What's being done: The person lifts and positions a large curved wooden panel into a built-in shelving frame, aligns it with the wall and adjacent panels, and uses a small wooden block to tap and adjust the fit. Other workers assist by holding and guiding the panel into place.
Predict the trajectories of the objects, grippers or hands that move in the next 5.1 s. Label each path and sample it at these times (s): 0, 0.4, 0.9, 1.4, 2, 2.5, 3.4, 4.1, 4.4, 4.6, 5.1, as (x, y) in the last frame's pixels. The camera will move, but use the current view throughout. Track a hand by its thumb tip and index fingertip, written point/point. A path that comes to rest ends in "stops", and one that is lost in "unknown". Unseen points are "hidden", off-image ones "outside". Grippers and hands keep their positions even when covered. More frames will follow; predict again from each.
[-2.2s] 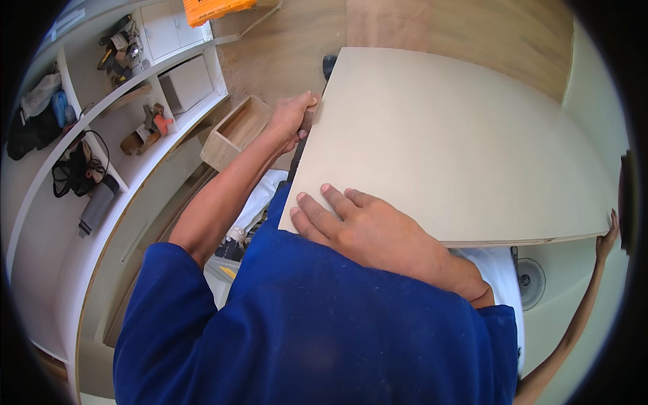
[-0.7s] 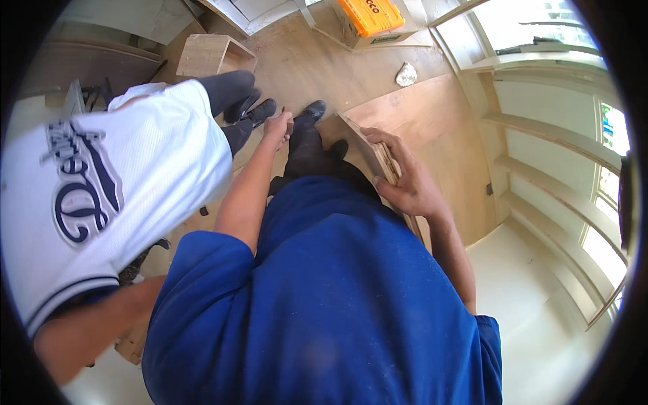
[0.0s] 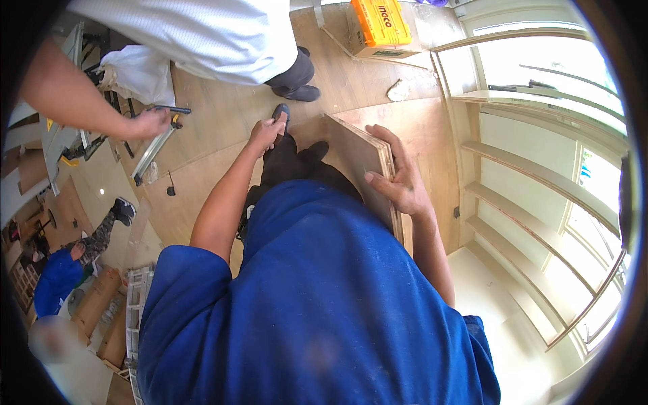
large plywood panel: (362, 167) (357, 159) (360, 163) (367, 168) (372, 138) (369, 138) (419, 300) (401, 297) (407, 290) (408, 291) (404, 277)
small wooden sanding block: (280, 124) (268, 134) (259, 136) (240, 153) (244, 148) (228, 126) (260, 50) hidden hidden hidden hidden
left hand: (282, 124)/(280, 132) (270, 134)/(269, 143) (261, 135)/(260, 145) (244, 148)/(241, 159) (247, 146)/(244, 155) (233, 120)/(229, 129) (282, 55)/(266, 53) (315, 52)/(301, 42) (305, 51)/(298, 48) (301, 53)/(296, 53) (286, 56)/(286, 56)
right hand: (368, 178)/(372, 132) (368, 172)/(388, 128) (402, 151)/(370, 136) (381, 144)/(363, 132) (371, 155)/(383, 148) (370, 157)/(382, 152) (367, 139)/(385, 146) (375, 122)/(390, 130) (379, 123)/(393, 132) (385, 125)/(392, 138) (401, 127)/(400, 139)

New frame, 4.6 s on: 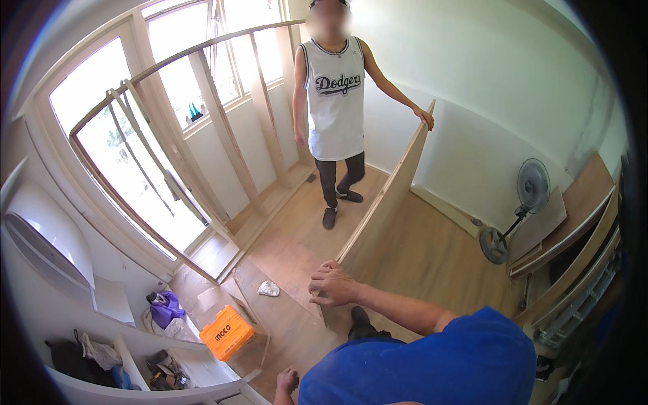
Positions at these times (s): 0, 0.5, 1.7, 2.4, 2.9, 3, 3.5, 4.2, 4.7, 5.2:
large plywood panel: (385, 208) (379, 218) (393, 217) (380, 223) (359, 243) (357, 242) (354, 244) (350, 264) (328, 286) (327, 295)
small wooden sanding block: hidden hidden (337, 241) (331, 248) (296, 332) (335, 342) (346, 318) (317, 358) (333, 335) (334, 327)
left hand: (295, 370)/(297, 374) (304, 379)/(303, 379) (336, 246)/(337, 235) (332, 257)/(325, 240) (291, 343)/(288, 313) (330, 347)/(314, 309) (344, 328)/(327, 296) (307, 356)/(309, 352) (323, 335)/(323, 335) (325, 326)/(325, 327)
right hand: (312, 301)/(315, 292) (305, 292)/(312, 287) (462, 94)/(458, 105) (387, 319)/(392, 316) (339, 286)/(327, 274) (336, 278)/(327, 270) (332, 274)/(323, 266) (331, 280)/(323, 275) (337, 287)/(321, 288) (346, 291)/(327, 292)

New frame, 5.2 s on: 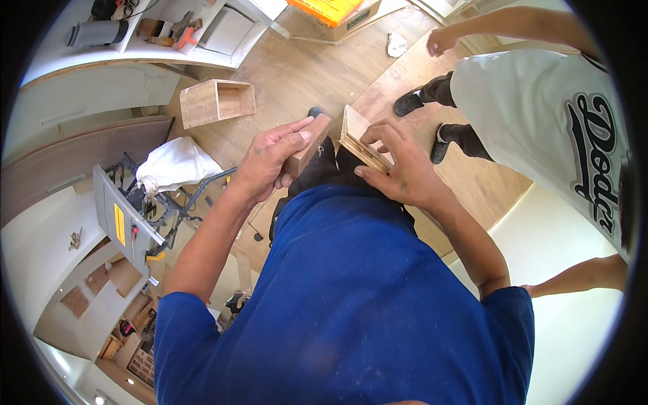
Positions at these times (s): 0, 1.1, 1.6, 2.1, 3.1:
large plywood panel: (362, 140) (416, 176) (421, 176) (410, 168) (362, 161)
small wooden sanding block: (308, 145) (316, 152) (323, 135) (331, 127) (277, 122)
left hand: (304, 134)/(313, 128) (322, 143)/(315, 142) (329, 128)/(325, 126) (337, 118)/(339, 127) (281, 111)/(278, 120)
right hand: (363, 172)/(366, 141) (341, 197)/(332, 175) (337, 201)/(331, 179) (340, 207)/(330, 184) (356, 222)/(338, 179)

